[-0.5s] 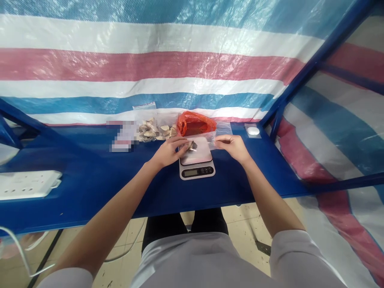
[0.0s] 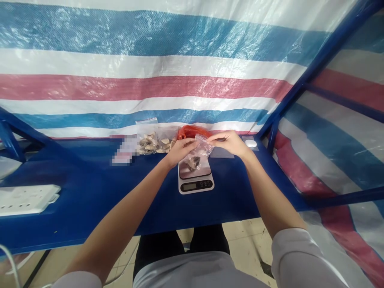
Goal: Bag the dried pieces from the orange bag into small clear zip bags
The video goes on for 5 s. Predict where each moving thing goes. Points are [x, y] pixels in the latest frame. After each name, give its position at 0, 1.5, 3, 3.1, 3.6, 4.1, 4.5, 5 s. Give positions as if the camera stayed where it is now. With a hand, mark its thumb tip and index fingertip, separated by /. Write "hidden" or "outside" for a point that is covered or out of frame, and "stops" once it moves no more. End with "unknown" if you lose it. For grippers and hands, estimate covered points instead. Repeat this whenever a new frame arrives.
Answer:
small clear zip bag of dried pieces: [197, 154] [193, 160] [193, 162] stops
left hand: [201, 143]/[202, 142] [188, 143]/[189, 147] [185, 147]/[185, 149] stops
right hand: [209, 144]/[205, 142] [200, 141]/[199, 145] [198, 145]/[197, 149] stops

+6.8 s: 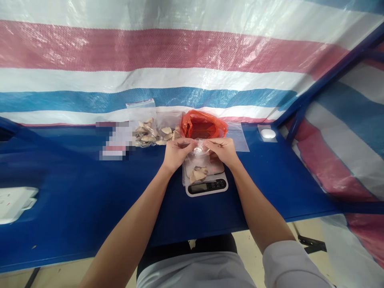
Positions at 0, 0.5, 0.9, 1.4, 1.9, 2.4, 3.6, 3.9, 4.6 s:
small clear zip bag of dried pieces: [199, 162] [199, 163] [199, 163] [199, 164] [198, 162] [198, 164] [182, 136] [171, 121] [168, 123]
left hand: [198, 143]/[196, 143] [198, 143]/[197, 142] [197, 142]/[196, 140] [196, 141]/[195, 141] [192, 140]/[191, 142] [196, 141]/[195, 142] [170, 114]/[173, 126] [151, 106]/[154, 114] [149, 128]/[152, 122]
right hand: [204, 142]/[202, 147] [203, 142]/[202, 143] [202, 142]/[201, 142] [201, 143]/[201, 144] [204, 140]/[203, 144] [205, 141]/[203, 144] [188, 141]/[186, 139] [178, 120]/[178, 123] [175, 118]/[176, 107]

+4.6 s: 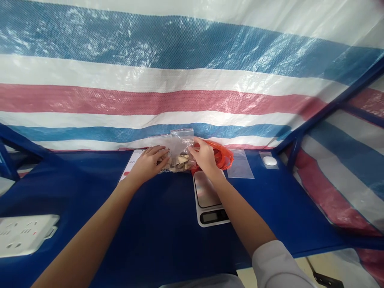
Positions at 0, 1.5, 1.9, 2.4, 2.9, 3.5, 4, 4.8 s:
left hand: [168, 158]/[169, 151] [176, 161]/[177, 154] [190, 185]/[190, 174] [191, 191]/[190, 177] [191, 191]/[191, 177] [192, 190]/[190, 177] [191, 190]/[189, 177] [192, 167]/[192, 156]
right hand: [190, 148]/[190, 138] [198, 163]/[195, 158] [232, 179]/[228, 173] [231, 183]/[227, 173] [231, 183]/[227, 173] [231, 183]/[227, 173] [231, 183]/[227, 174] [232, 176]/[227, 170]

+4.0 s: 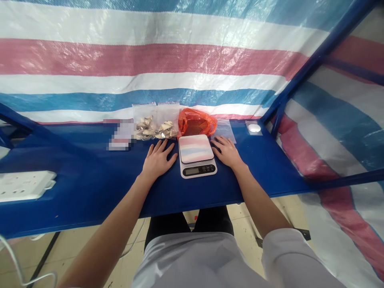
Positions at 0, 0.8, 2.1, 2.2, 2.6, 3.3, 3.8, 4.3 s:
small clear zip bag of dried pieces: [167, 122] [167, 120] [164, 118] [165, 118] [182, 128] [185, 139] [189, 143] [189, 144]
left hand: [175, 154]/[173, 144] [172, 130]/[173, 122] [160, 115]/[164, 113] [160, 114]/[161, 111] [177, 129]/[174, 124] [171, 138]/[169, 131] [189, 133]/[191, 136] [192, 128]/[189, 138]
right hand: [213, 148]/[210, 141] [214, 143]/[210, 138] [220, 139]/[214, 135] [220, 138]/[213, 134] [203, 132]/[199, 125] [194, 129]/[194, 129] [194, 130]/[194, 129] [192, 132]/[192, 131]

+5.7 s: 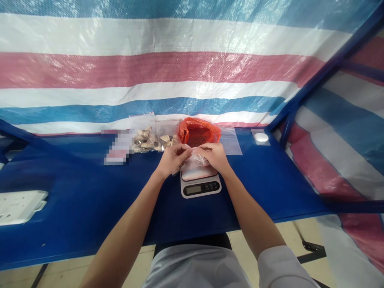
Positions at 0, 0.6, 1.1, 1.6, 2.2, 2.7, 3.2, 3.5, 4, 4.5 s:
small clear zip bag of dried pieces: [192, 161] [192, 159] [192, 159] [192, 160] [189, 155] [190, 142] [188, 130] stops
left hand: [194, 150]/[190, 154] [190, 148]/[187, 152] [192, 148]/[192, 150] [184, 152]/[182, 154] [186, 147]/[182, 136] [183, 151]/[184, 136] [184, 130]/[180, 131] [188, 129]/[186, 131] [180, 123]/[180, 124] [187, 119]/[183, 115]
right hand: [195, 149]/[195, 151] [198, 146]/[197, 148] [196, 150]/[194, 151] [201, 148]/[201, 149] [196, 142]/[195, 141] [196, 122]/[195, 122] [207, 118]/[206, 119] [201, 121]/[198, 122] [203, 124]/[202, 128] [200, 133]/[201, 137]

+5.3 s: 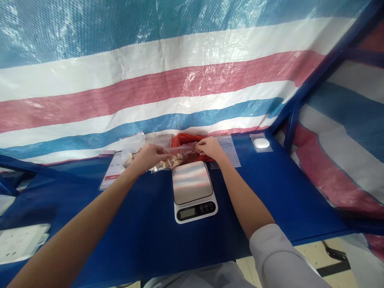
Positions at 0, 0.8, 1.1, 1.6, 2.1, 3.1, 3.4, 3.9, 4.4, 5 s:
small clear zip bag of dried pieces: [181, 154] [180, 145] [181, 144] [181, 143] [181, 145] [177, 138] [178, 137] [179, 142] [181, 142] [184, 140]
left hand: [174, 155]/[169, 158] [164, 137]/[165, 140] [167, 135]/[168, 139] [174, 131]/[174, 133] unknown

